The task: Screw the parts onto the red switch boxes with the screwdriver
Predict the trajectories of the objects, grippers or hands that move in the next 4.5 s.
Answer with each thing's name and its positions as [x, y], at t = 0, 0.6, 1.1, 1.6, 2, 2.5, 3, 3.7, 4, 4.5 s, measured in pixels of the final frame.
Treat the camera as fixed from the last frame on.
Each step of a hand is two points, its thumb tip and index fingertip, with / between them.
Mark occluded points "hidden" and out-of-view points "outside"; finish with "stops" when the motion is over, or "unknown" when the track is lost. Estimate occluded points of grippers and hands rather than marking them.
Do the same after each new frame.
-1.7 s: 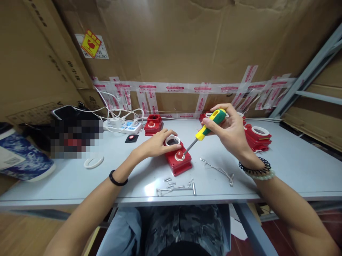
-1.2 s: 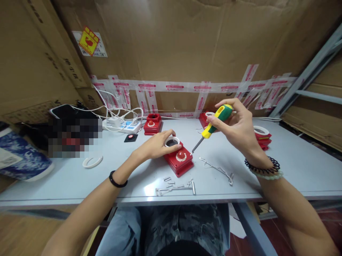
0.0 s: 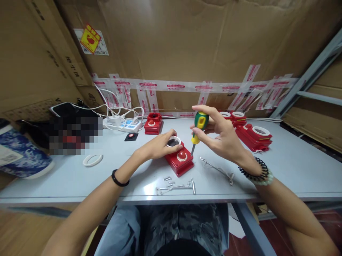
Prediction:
left hand: [182, 147]/[177, 140] [199, 132]/[191, 123] [202, 137]/[192, 132] [203, 138]/[193, 133] [205, 143]/[195, 134] [205, 141]/[193, 135] [204, 143]/[194, 137] [204, 139]/[194, 136] [198, 137]/[194, 136] [197, 136]/[198, 135]
right hand: [195, 131]/[192, 109] [196, 130]/[191, 104] [193, 129]/[198, 115] [194, 130]/[196, 115] [189, 134]/[201, 119] [189, 130]/[200, 118] [188, 130]/[197, 117] [192, 125]/[200, 116] [199, 126]/[195, 112] [193, 124]/[200, 116]

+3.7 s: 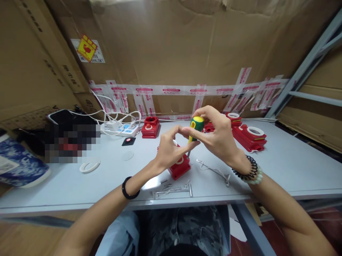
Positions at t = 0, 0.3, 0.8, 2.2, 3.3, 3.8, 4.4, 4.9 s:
green and yellow screwdriver: [194, 133] [191, 133] [192, 133] [183, 152] [198, 138] [197, 138] [187, 138] [185, 135]
red switch box with white ring: [178, 164] [178, 164] [178, 164] [166, 157] [170, 160] [170, 160] [169, 159] [173, 160]
left hand: [198, 141]/[188, 138] [193, 139]/[188, 139] [191, 139]/[192, 137] [176, 157]/[168, 147] [181, 163]/[170, 151] [181, 163]/[170, 150] [182, 163]/[176, 146] [187, 142]/[182, 137]
right hand: [184, 128]/[192, 119] [191, 129]/[187, 116] [186, 128]/[192, 119] [182, 140]/[185, 131] [200, 123]/[203, 114] [197, 127]/[199, 117] [180, 128]/[179, 121] [182, 128]/[174, 115]

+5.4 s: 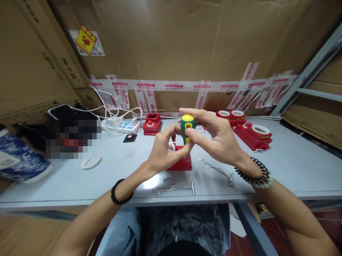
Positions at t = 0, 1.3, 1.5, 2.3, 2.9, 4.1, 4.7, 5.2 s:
green and yellow screwdriver: [188, 134] [193, 132] [191, 132] [193, 133] [190, 133] [194, 137] [200, 134] [215, 148]
red switch box with white ring: [175, 159] [175, 159] [175, 159] [175, 159] [175, 159] [174, 156] [174, 156] [170, 148]
left hand: [191, 143]/[185, 139] [195, 141]/[185, 137] [190, 139]/[190, 136] [194, 144]/[184, 140] [190, 143]/[186, 142] [179, 166]/[180, 148] [179, 165]/[180, 147] [179, 146]/[172, 134]
right hand: [186, 131]/[179, 113] [181, 128]/[190, 118] [190, 126]/[184, 113] [182, 132]/[192, 120] [186, 134]/[182, 117] [184, 126]/[194, 121] [190, 121]/[199, 123] unknown

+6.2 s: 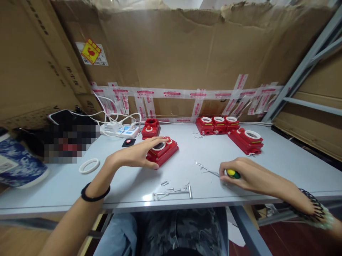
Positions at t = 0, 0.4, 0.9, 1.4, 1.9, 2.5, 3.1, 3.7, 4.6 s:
green and yellow screwdriver: [234, 174] [226, 154] [210, 155] [209, 156] [206, 155] [205, 155] [207, 153] [227, 129] [221, 128]
red switch box with white ring: [162, 151] [162, 152] [165, 157] [163, 156] [170, 144] [170, 144] [171, 144] [172, 146] [174, 148]
small metal hammer with chain: [213, 172] [213, 173] [211, 172] [211, 171] [210, 171] [209, 170] [209, 170] [197, 165] [197, 164]
left hand: [158, 165]/[168, 140] [152, 157]/[169, 144] [164, 165]/[177, 145] [159, 167]/[169, 147] [171, 158]/[168, 135] [171, 157]/[168, 135] [169, 157]/[166, 135] [172, 155]/[164, 138] [171, 157]/[165, 139]
right hand: [223, 177]/[225, 181] [204, 154]/[207, 156] [187, 150]/[190, 151] [186, 151]/[187, 154] [186, 152]/[185, 152] [185, 151]/[185, 151] [184, 150]/[191, 147] [246, 105]/[255, 104] [241, 106]/[251, 107]

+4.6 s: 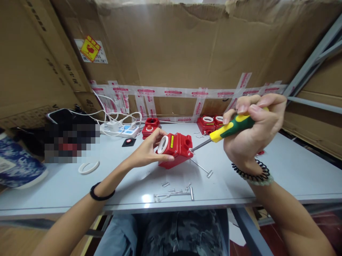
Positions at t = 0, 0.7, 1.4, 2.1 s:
green and yellow screwdriver: [227, 129] [227, 130] [231, 132] [210, 131]
red switch box with white ring: [175, 149] [176, 149] [175, 149] [168, 143]
left hand: [173, 159]/[167, 140] [173, 159]/[167, 140] [173, 160]/[167, 140] [168, 153]/[161, 136]
right hand: [250, 106]/[262, 108] [248, 106]/[262, 111] [256, 107]/[266, 116] [217, 131]/[216, 118]

